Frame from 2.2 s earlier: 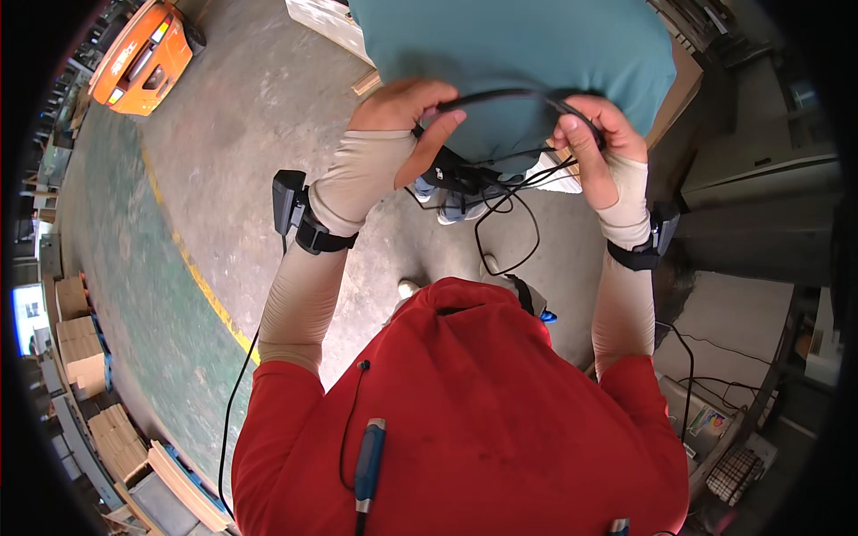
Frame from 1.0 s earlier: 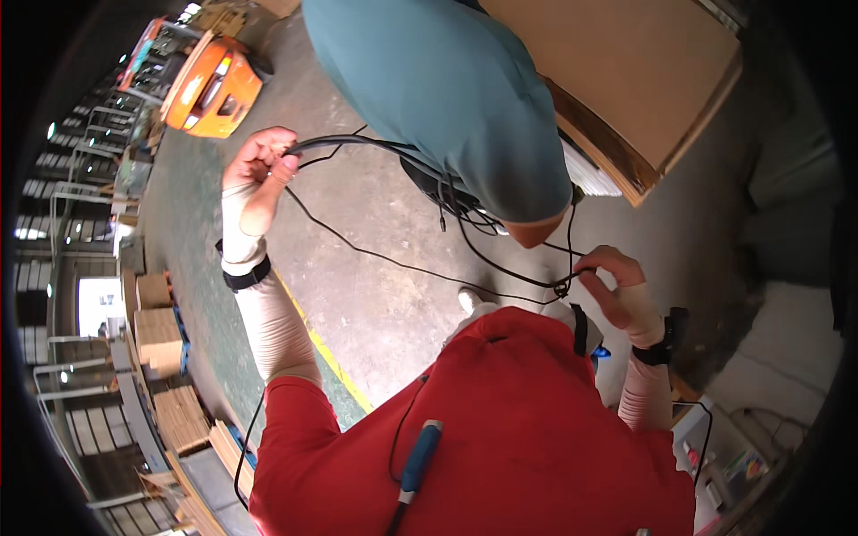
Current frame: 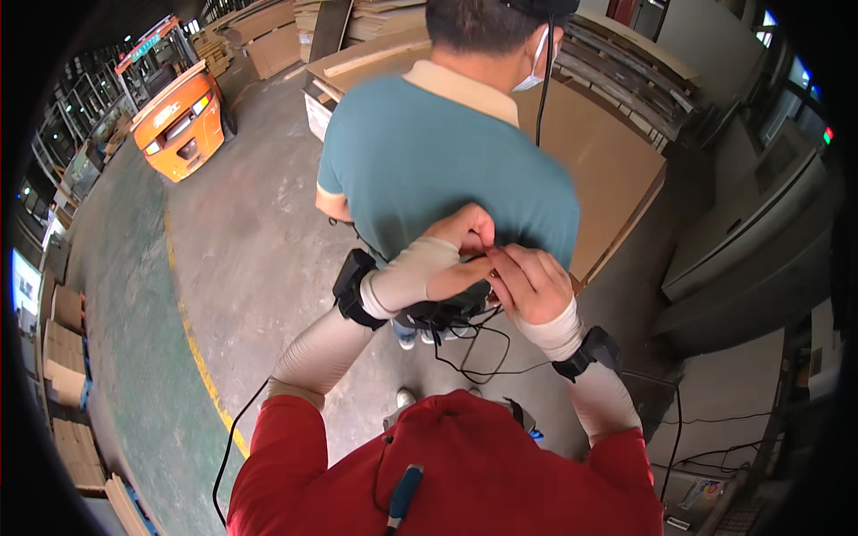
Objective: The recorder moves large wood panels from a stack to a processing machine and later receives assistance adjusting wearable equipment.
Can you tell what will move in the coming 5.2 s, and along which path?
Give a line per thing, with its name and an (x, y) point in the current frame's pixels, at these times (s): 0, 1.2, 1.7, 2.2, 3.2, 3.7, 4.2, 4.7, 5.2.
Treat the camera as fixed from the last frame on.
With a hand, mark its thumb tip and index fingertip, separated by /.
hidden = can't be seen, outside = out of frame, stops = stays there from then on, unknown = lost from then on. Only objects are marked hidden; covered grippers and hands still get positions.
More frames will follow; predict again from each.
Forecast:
black cable bundle: (480, 261) (475, 219) (484, 198) (441, 198) (493, 221) stops
pink binder clip: hidden (496, 210) (507, 190) (464, 187) (504, 190) (504, 190) hidden hidden hidden
left hand: (487, 265)/(485, 244) (458, 192)/(466, 188) (465, 203)/(476, 195) (429, 203)/(437, 193) (414, 399)/(417, 393) (485, 489)/(511, 467) outside (188, 459)/(202, 423) (133, 440)/(145, 422)
right hand: (498, 274)/(499, 251) (504, 230)/(511, 207) (520, 205)/(517, 180) (482, 195)/(482, 176) (497, 391)/(487, 368) (410, 453)/(399, 442) (276, 401)/(271, 392) (236, 362)/(229, 365) (280, 363)/(284, 357)

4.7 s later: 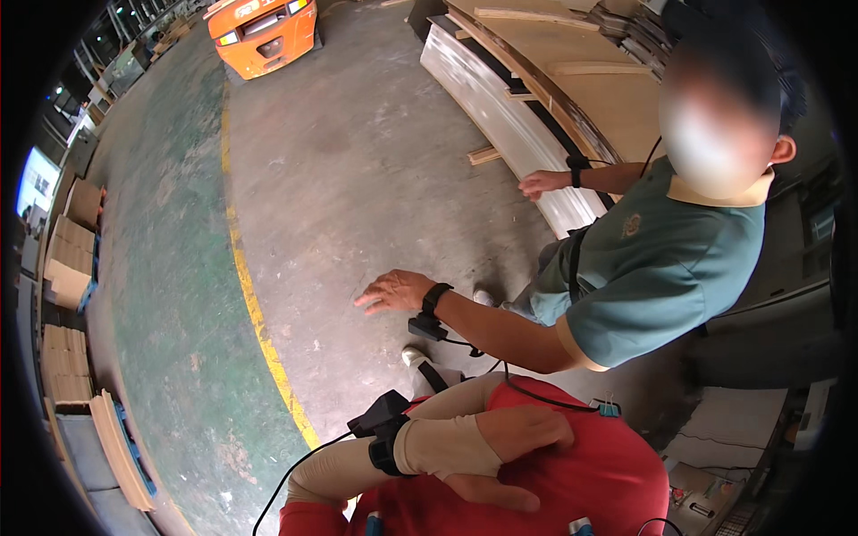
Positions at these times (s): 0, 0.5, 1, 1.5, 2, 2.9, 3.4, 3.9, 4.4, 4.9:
black cable bundle: (764, 283) (764, 283) (764, 283) (764, 283) (764, 283) (764, 283) (764, 283) (764, 283) (216, 164) (191, 195)
left hand: (537, 501)/(572, 442) (344, 503)/(407, 471) (190, 484)/(218, 490) (184, 371)/(218, 349) (189, 226)/(223, 202) (120, 195)/(136, 172) (113, 181)/(128, 160) (144, 172)/(148, 160) (201, 177)/(204, 164) (173, 211)/(173, 211)
right hand: (383, 302)/(369, 305) (424, 308)/(430, 303) (390, 287)/(391, 277) (286, 199)/(274, 193) (240, 184)/(238, 174) (131, 151)/(129, 162) (181, 148)/(183, 157) (179, 199)/(183, 209) (229, 181)/(234, 181) (195, 185)/(198, 186)

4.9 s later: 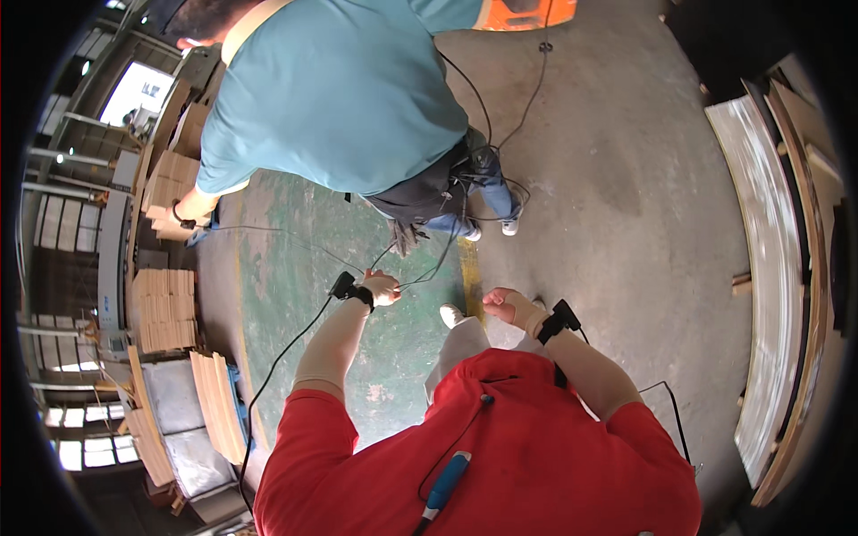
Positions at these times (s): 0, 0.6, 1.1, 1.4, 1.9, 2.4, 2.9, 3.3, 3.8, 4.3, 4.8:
black cable bundle: (432, 272) (449, 172) (438, 156) (414, 174) (408, 178) (419, 183) (410, 103) (436, 115) (448, 94) (424, 94) (405, 88)
pink binder clip: hidden hidden hidden hidden (363, 109) (368, 93) (334, 54) (350, 53) (361, 33) (346, 26) (337, 26)
left hand: (396, 298)/(393, 291) (323, 188)/(336, 170) (336, 168)/(347, 143) (335, 160)/(343, 140) (317, 146)/(310, 133) (308, 139)/(304, 118) (291, 75)/(293, 66) (294, 60)/(287, 40) (307, 51)/(304, 41) (318, 41)/(318, 34) (316, 36)/(315, 31)
right hand: (482, 307)/(481, 299) (359, 178)/(346, 160) (350, 153)/(329, 142) (351, 153)/(343, 142) (376, 114)/(366, 98) (376, 98)/(370, 79) (347, 61)/(333, 42) (362, 61)/(348, 34) (375, 43)/(359, 22) (358, 34)/(348, 16) (351, 33)/(340, 15)

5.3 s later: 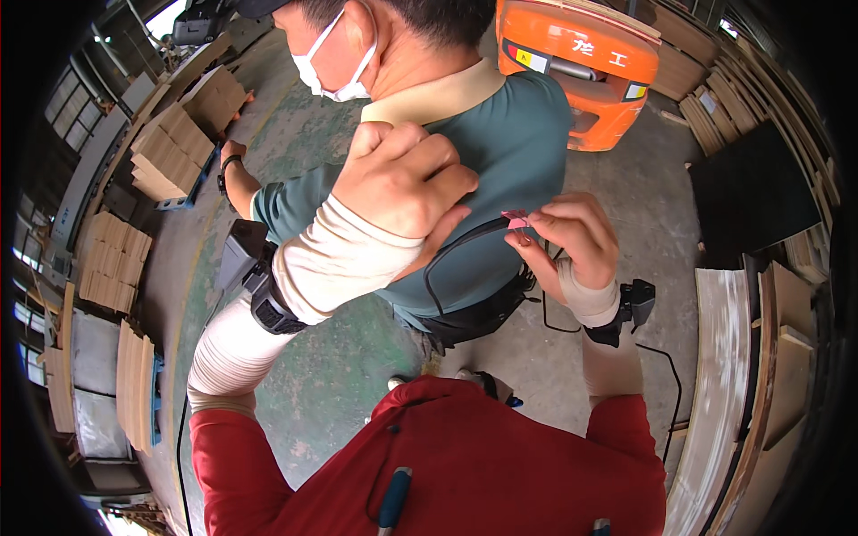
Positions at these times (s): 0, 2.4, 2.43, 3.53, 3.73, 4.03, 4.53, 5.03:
black cable bundle: (480, 229) (531, 264) (531, 261) (514, 217) (490, 225) (472, 240) (491, 242) (480, 175)
pink binder clip: (516, 220) (564, 250) (565, 246) (537, 199) (511, 206) (498, 211) (526, 229) (525, 174)
left hand: (451, 215)/(469, 188) (513, 251)/(525, 226) (505, 237)/(524, 201) (499, 219)/(506, 206) (476, 227)/(482, 217) (473, 239)/(474, 225) (458, 199)/(479, 173) (415, 93)/(416, 78)
right hand: (518, 234)/(537, 218) (564, 270)/(573, 249) (564, 264)/(572, 239) (541, 216)/(559, 193) (521, 221)/(534, 201) (506, 228)/(515, 204) (523, 249)/(542, 226) (517, 194)/(539, 169)

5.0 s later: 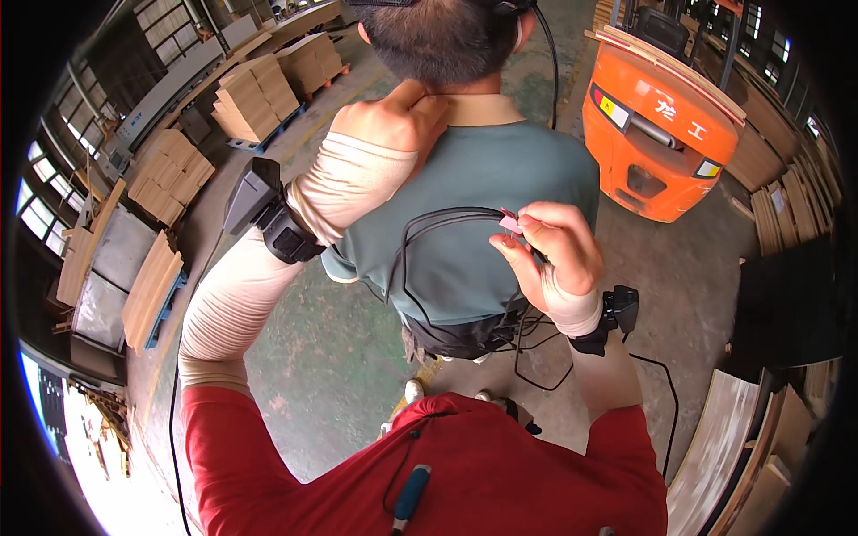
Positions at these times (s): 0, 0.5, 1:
black cable bundle: (466, 212) (487, 168) (458, 170)
pink binder clip: (511, 222) (529, 177) (494, 164)
left hand: (432, 123)/(434, 109) (465, 154)/(474, 145) (456, 160)/(464, 157)
right hand: (502, 239)/(521, 221) (517, 191)/(539, 176) (499, 175)/(498, 159)

